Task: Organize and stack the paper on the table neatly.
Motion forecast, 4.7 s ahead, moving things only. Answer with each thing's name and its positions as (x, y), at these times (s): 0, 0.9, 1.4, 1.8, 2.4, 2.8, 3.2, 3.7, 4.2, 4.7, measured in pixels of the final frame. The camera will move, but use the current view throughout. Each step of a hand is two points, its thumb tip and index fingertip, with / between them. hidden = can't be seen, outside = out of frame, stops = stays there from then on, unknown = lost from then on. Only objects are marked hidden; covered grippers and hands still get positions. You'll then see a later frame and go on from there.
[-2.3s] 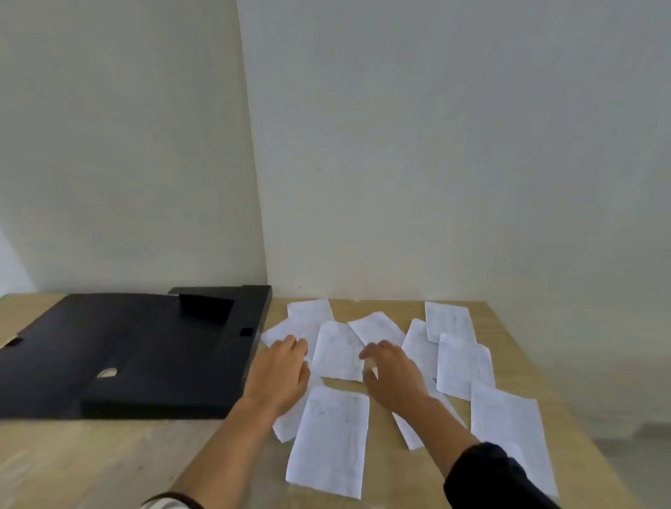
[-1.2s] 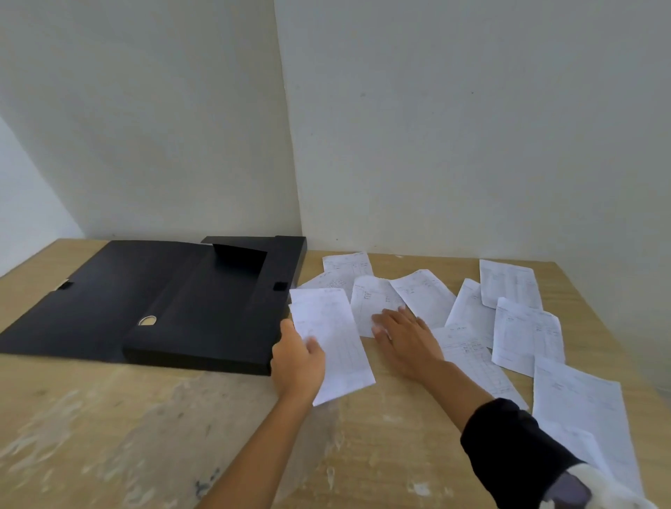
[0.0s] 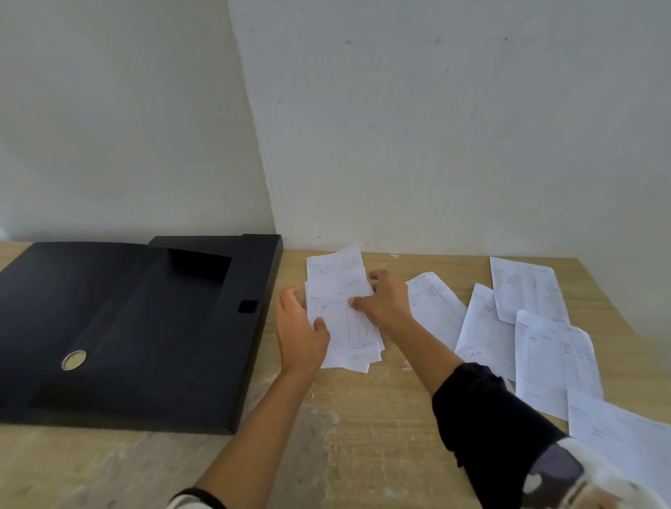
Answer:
stack of white paper receipts: (342, 318) (448, 401) (494, 442) (465, 422) (549, 455) (551, 398) (527, 373) (508, 344) (503, 331) (506, 304)
left hand: (318, 318)/(304, 291) (397, 370)/(395, 370) (466, 431)/(429, 386) (426, 386)/(412, 369) (501, 430)/(490, 397) (512, 398)/(480, 355) (502, 365)/(445, 314) (462, 329)/(424, 280) (454, 317)/(456, 296) (448, 299)/(447, 269)
right hand: (352, 299)/(368, 278) (524, 455)/(503, 410) (572, 485)/(554, 415) (538, 439)/(546, 396) (576, 435)/(621, 394) (593, 364)/(596, 360) (526, 349)/(572, 328) (503, 325)/(533, 308) (514, 302)/(521, 294) (524, 276)/(524, 276)

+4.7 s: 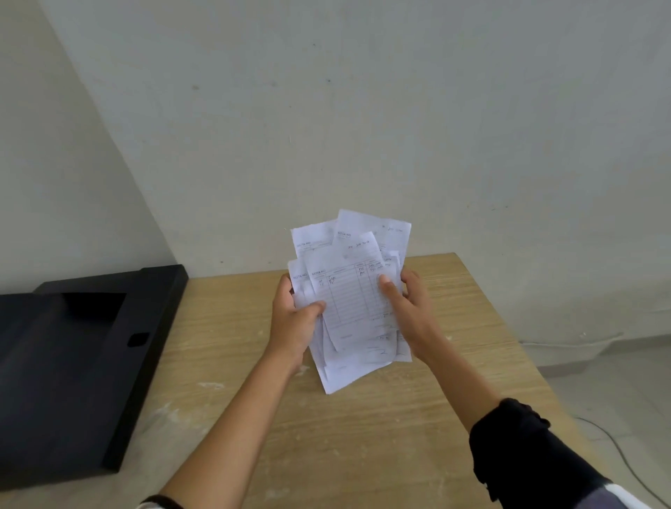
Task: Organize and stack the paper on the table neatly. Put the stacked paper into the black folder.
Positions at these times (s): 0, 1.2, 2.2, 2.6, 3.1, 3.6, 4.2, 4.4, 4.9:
stack of white paper receipts: (350, 299) (345, 295) (349, 301) (344, 298) (345, 298) (327, 294) (29, 351) outside (21, 353)
left hand: (323, 303)/(317, 276) (329, 294)/(318, 270) (327, 291)/(327, 287) (325, 296)/(327, 289) (321, 300)/(323, 310) (296, 292)/(311, 289) (32, 346)/(55, 332) outside (19, 355)/(22, 340)
right hand: (379, 273)/(379, 273) (367, 306)/(367, 271) (377, 280)/(372, 255) (368, 293)/(363, 284) (369, 298)/(365, 292) (354, 287)/(349, 287) (112, 327)/(94, 320) (60, 325)/(75, 313) (94, 345)/(106, 327)

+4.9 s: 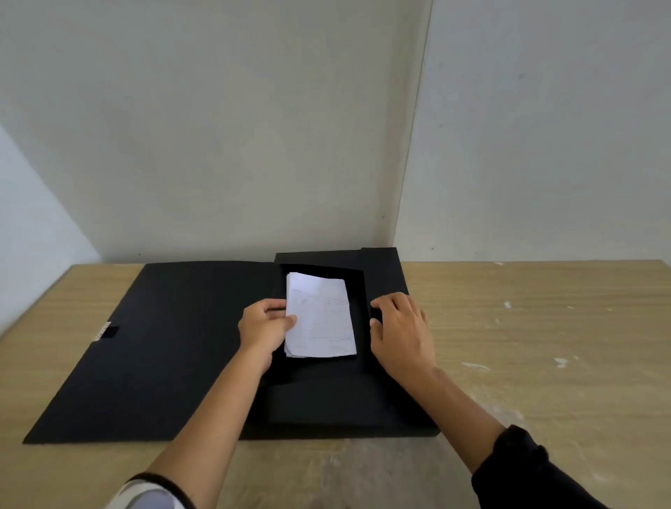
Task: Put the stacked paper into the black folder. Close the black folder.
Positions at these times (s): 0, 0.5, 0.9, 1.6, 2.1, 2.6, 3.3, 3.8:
stack of white paper receipts: (319, 316) (356, 320) (358, 324) (360, 326) (357, 336) (357, 336) (357, 336) hidden
black box folder: (257, 352) (257, 352) (257, 352) (257, 352) (257, 352) (277, 325) (326, 313) (345, 304)
left hand: (293, 318)/(287, 304) (353, 315)/(347, 305) (356, 348)/(334, 310) (352, 354)/(337, 326) (246, 410)/(212, 412) (240, 410)/(140, 426) (246, 410)/(250, 387) (278, 374)/(296, 358)
right hand: (376, 316)/(375, 300) (397, 323)/(389, 298) (394, 321)/(388, 299) (387, 330)/(380, 313) (319, 409)/(312, 390) (316, 410)/(311, 393) (397, 304)/(384, 279) (408, 303)/(402, 288)

